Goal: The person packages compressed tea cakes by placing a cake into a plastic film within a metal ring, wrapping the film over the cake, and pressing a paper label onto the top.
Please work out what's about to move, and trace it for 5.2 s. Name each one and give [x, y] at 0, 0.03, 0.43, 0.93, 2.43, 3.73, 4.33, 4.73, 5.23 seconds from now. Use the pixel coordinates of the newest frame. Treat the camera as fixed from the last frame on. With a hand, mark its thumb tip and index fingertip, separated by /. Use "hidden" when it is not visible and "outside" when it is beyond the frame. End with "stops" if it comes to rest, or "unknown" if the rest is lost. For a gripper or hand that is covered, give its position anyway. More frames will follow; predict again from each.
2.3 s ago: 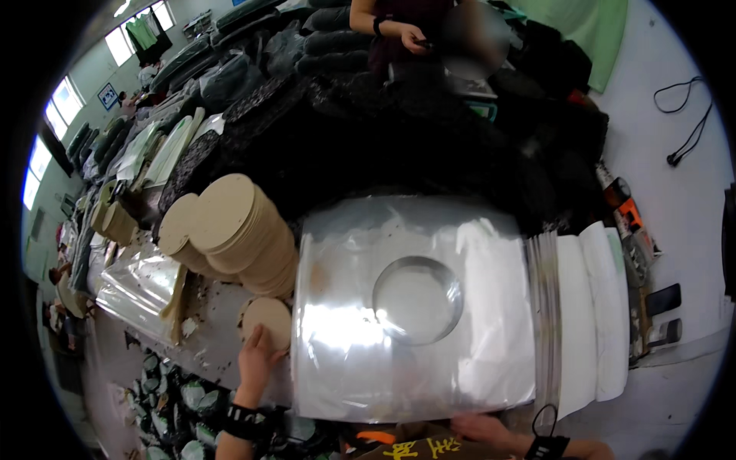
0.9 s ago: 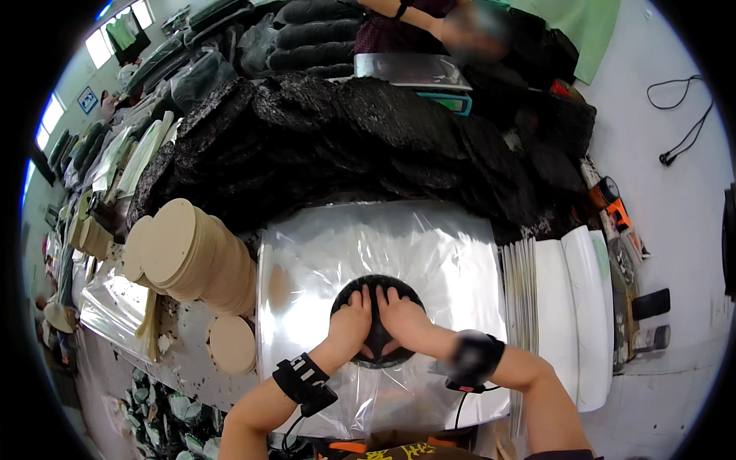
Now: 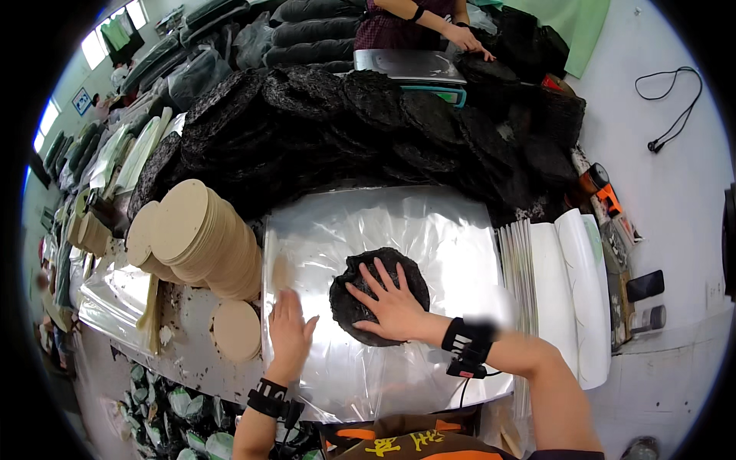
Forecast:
metal ring: [387, 312] [387, 312] [387, 312] [387, 312] [387, 312] [387, 312] [387, 312] [387, 330] [401, 367]
dark tea cake: [379, 296] [379, 302] [381, 303] [386, 306] [378, 317] [385, 316] [388, 320] [380, 329] [277, 330]
clear plastic film: [384, 301] [383, 307] [384, 304] [393, 303] [375, 317] [382, 314] [386, 320] [378, 329] [278, 333]
round green and white label: hidden hidden hidden hidden hidden [445, 305] [381, 323] [388, 338] [273, 331]
left hand: [299, 315]/[286, 293] [302, 322]/[292, 298] [365, 350]/[340, 306] [390, 342]/[372, 332] [393, 336]/[379, 296] [404, 335]/[396, 297] [358, 321]/[356, 292] [401, 341]/[387, 310] [243, 365]/[247, 362]
right hand: [357, 327]/[348, 287] [355, 328]/[346, 288] [360, 327]/[353, 292] [504, 294]/[511, 281] [491, 278]/[502, 268] [464, 336]/[474, 291] [368, 343]/[363, 304] [401, 311]/[393, 297] [439, 340]/[434, 325]

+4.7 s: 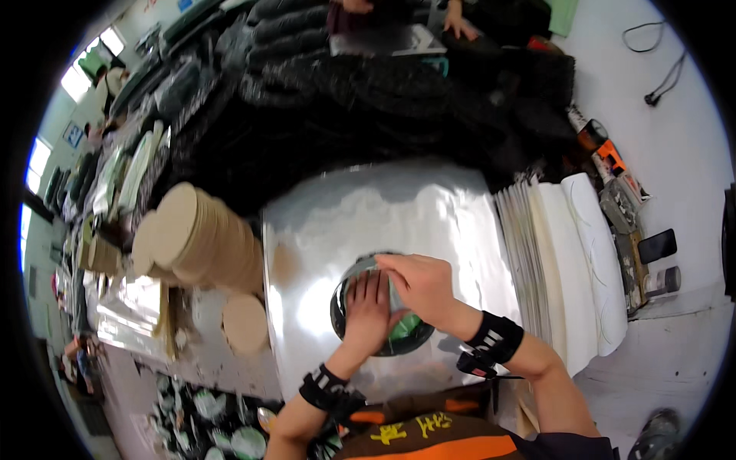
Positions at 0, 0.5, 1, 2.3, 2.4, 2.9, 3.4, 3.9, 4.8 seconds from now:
metal ring: [383, 305] [404, 343] [402, 345] [376, 277] stops
round cardboard disc: [245, 323] [245, 323] [245, 323] [367, 274] [368, 277] [342, 269] hidden hidden hidden
dark tea cake: [381, 305] [281, 317] hidden hidden hidden hidden hidden hidden hidden
dark tea cake: hidden hidden hidden [432, 48] [445, 41] [460, 215] [379, 271] [386, 273] hidden
dark tea cake: hidden hidden hidden [390, 90] [390, 90] [390, 90] [390, 90] [396, 85] [381, 275]
clear plastic film: [381, 305] [281, 317] hidden hidden hidden hidden hidden hidden hidden
round green and white label: [389, 313] [277, 319] hidden hidden hidden hidden hidden hidden hidden
left hand: [403, 315]/[385, 285] [252, 356]/[255, 352] [309, 393]/[306, 388] [351, 316]/[356, 307] [350, 319]/[355, 310] [336, 317]/[337, 306] [375, 310]/[352, 245] [377, 301]/[367, 254] [282, 290]/[269, 268]
right hand: [395, 284]/[386, 270] [441, 310]/[435, 296] [428, 383]/[431, 363] [450, 73]/[446, 52] [481, 101]/[481, 78] [489, 249]/[484, 231] [399, 309]/[388, 246] [417, 131]/[412, 99] [361, 303]/[346, 267]

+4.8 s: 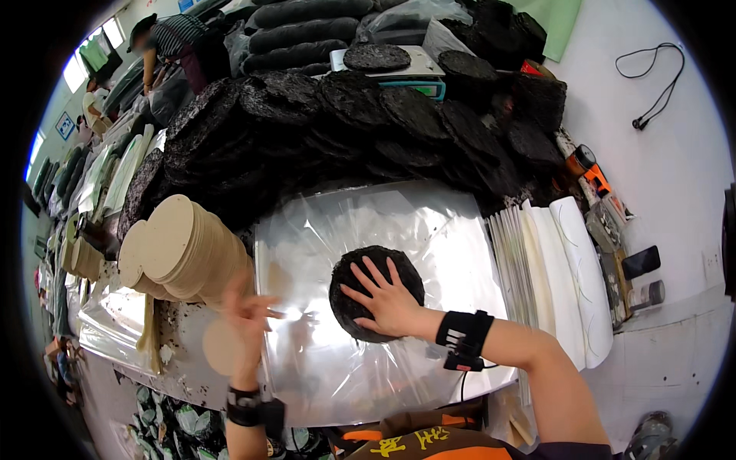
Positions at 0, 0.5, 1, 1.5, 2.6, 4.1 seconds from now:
dark tea cake: [376, 293] [378, 289] [370, 298] [368, 303] [361, 303] [370, 308]
clear plastic film: [379, 301] [387, 287] [378, 290] [377, 285] [358, 303] [368, 307]
round green and white label: hidden hidden hidden hidden [598, 324] [377, 306]
left hand: [275, 306]/[261, 283] [397, 346]/[370, 308] [380, 328]/[353, 302] [391, 318]/[368, 295] [369, 316]/[360, 280] [391, 330]/[383, 298]
right hand: [355, 320]/[340, 284] [452, 298]/[471, 272] [389, 303]/[416, 249] [392, 305]/[385, 284] [524, 295]/[533, 297] [387, 351]/[391, 297]

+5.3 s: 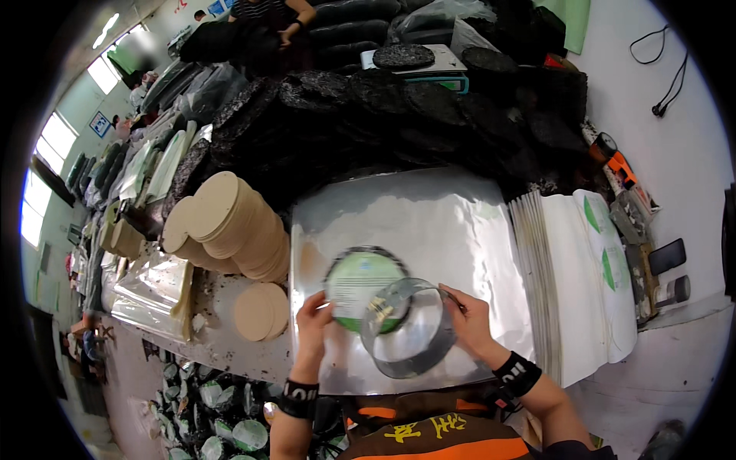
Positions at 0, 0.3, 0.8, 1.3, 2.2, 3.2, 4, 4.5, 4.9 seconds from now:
metal ring: [408, 328] [421, 325] [417, 330] [407, 277] stops
round cardboard disc: [254, 312] [254, 312] [254, 312] [254, 312] [333, 274] hidden hidden hidden hidden
dark tea cake: hidden hidden hidden hidden [524, 108] [403, 272] [402, 271] hidden hidden
dark tea cake: hidden hidden hidden hidden hidden hidden [514, 90] [410, 266] [414, 273]
left hand: [322, 306]/[320, 297] [236, 377]/[235, 378] [332, 374]/[334, 370] [328, 366]/[327, 358] [333, 313]/[338, 303] [397, 307]/[400, 252] [405, 242]/[399, 222] [373, 265]/[368, 239] [309, 273]/[305, 259]
right hand: [448, 301]/[443, 287] [459, 312]/[457, 300] [443, 374]/[456, 352] [425, 330]/[436, 298] [538, 158]/[534, 136] [416, 238]/[419, 208] [524, 135]/[525, 123] [390, 295]/[380, 254] [393, 299]/[384, 266]

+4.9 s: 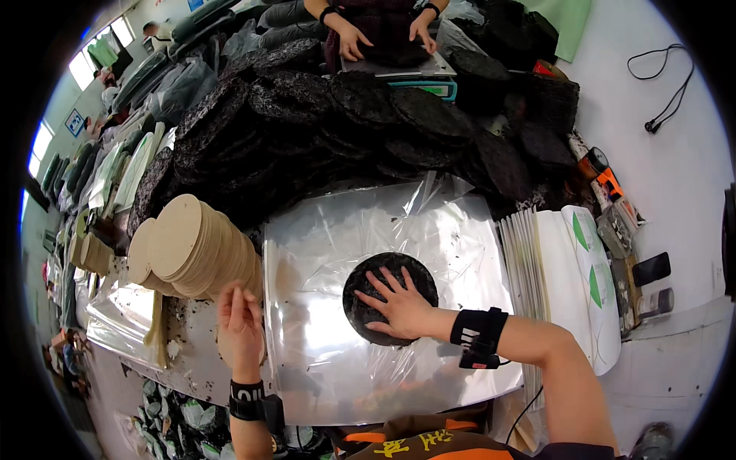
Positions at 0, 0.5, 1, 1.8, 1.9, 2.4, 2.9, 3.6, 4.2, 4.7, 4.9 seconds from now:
dark tea cake: [390, 298] [399, 283] [385, 295] [380, 317] [382, 315] [376, 312] [376, 310] [366, 311] [382, 311] [390, 304] [392, 296]
clear plastic film: [388, 301] [385, 284] [384, 287] [386, 308] [386, 311] [389, 314] [395, 313] [384, 317] [386, 314] [382, 311] [386, 303]
round green and white label: hidden hidden hidden [596, 284] [596, 284] [596, 284] [597, 282] [519, 300] [388, 315] [381, 308] [379, 311]
left hand: [279, 306]/[274, 289] [414, 329]/[396, 300] [387, 319]/[368, 304] [377, 331]/[370, 314] [382, 321]/[375, 308] [387, 329]/[370, 289] [384, 330]/[373, 289] [384, 327]/[368, 289] [400, 338]/[397, 303] [394, 314]/[369, 279] [411, 307]/[399, 279]
right hand: [369, 326]/[358, 291] [465, 291]/[476, 270] [409, 317]/[428, 275] [382, 319]/[380, 300] [375, 320]/[373, 308] [431, 299]/[431, 296] [577, 291]/[585, 284] [625, 262]/[624, 261] [404, 357]/[404, 307] [381, 312]/[375, 286] [390, 295]/[386, 274]

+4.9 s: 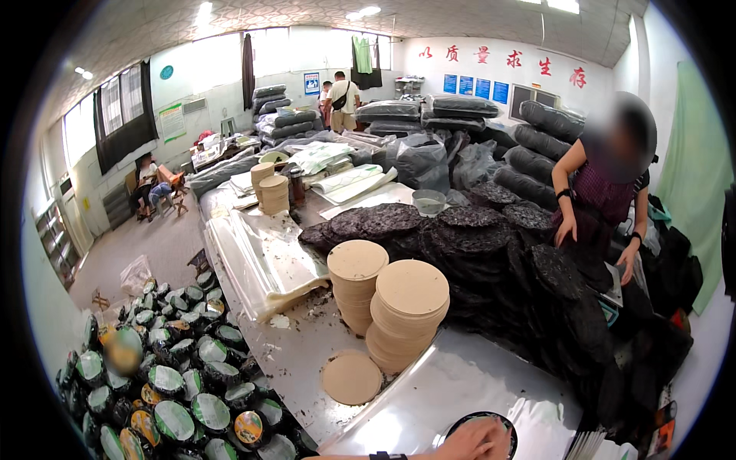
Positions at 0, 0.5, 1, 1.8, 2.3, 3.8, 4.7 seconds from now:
metal ring: [481, 439] outside outside outside [473, 436] [473, 436] hidden
dark tea cake: [481, 439] [465, 445] hidden hidden hidden hidden hidden
clear plastic film: [481, 439] [465, 445] hidden hidden hidden hidden hidden
left hand: [486, 454]/[495, 432] [446, 437]/[439, 423] [347, 454]/[355, 448] [345, 455]/[346, 451] [351, 427]/[355, 412] [436, 454]/[473, 413] [455, 422]/[462, 395]
right hand: [480, 437]/[488, 423] outside/[506, 458] outside outside outside [463, 454]/[489, 421] outside/[476, 447]

